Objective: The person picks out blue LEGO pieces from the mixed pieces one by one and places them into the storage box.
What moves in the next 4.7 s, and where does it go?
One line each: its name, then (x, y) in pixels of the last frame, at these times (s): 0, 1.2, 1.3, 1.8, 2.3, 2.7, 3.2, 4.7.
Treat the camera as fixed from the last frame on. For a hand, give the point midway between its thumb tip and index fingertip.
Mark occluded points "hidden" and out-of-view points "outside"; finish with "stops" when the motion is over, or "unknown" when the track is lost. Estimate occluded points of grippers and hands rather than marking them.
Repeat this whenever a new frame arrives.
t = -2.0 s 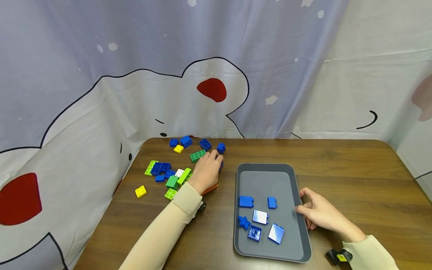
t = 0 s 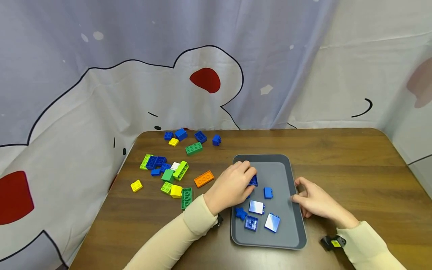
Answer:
blue square brick: (253, 180) (272, 194) stops
small blue brick: (217, 140) (217, 140) (217, 140) (217, 140) (217, 139) (219, 147) (222, 157) (253, 188)
left hand: (252, 180) (242, 161) (239, 158) (224, 145) (218, 143) (217, 150) (220, 156) (252, 186)

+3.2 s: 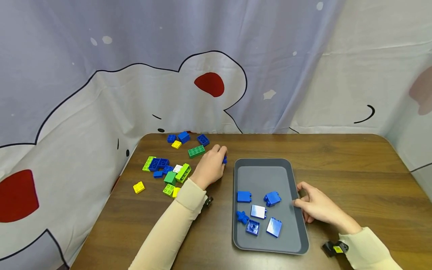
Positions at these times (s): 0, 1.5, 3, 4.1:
small blue brick: (225, 160) (255, 191) (260, 195) (260, 195)
left hand: (223, 159) (254, 189) (232, 153) (207, 138)

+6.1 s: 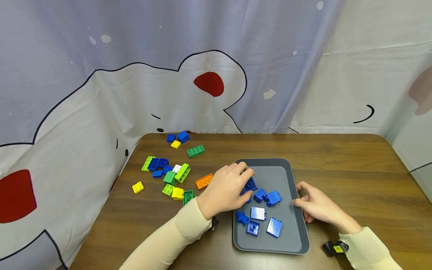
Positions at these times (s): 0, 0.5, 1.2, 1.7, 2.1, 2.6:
blue square brick: (250, 184) (262, 216) (261, 232) stops
left hand: (250, 182) (261, 212) (270, 225) (252, 195) (229, 166) unknown

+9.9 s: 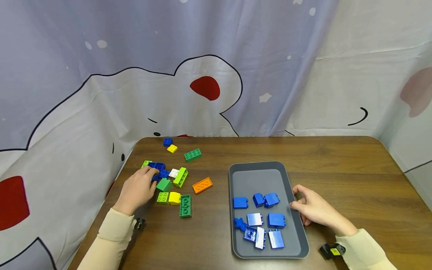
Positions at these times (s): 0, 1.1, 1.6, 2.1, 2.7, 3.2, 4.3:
small narrow blue brick: (155, 178) (152, 179) (170, 174) (207, 179) (235, 188) (252, 198) (257, 205)
left hand: (158, 176) (152, 178) (171, 173) (207, 179) (236, 187) (250, 196) unknown

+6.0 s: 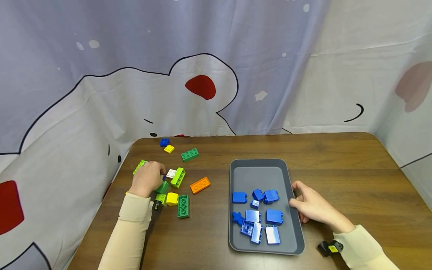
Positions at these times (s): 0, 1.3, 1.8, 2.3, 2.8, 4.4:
flat blue square brick: (163, 177) (200, 175) (235, 179) (249, 181) stops
left hand: (162, 174) (200, 172) (232, 176) (246, 179) (251, 176) (168, 162)

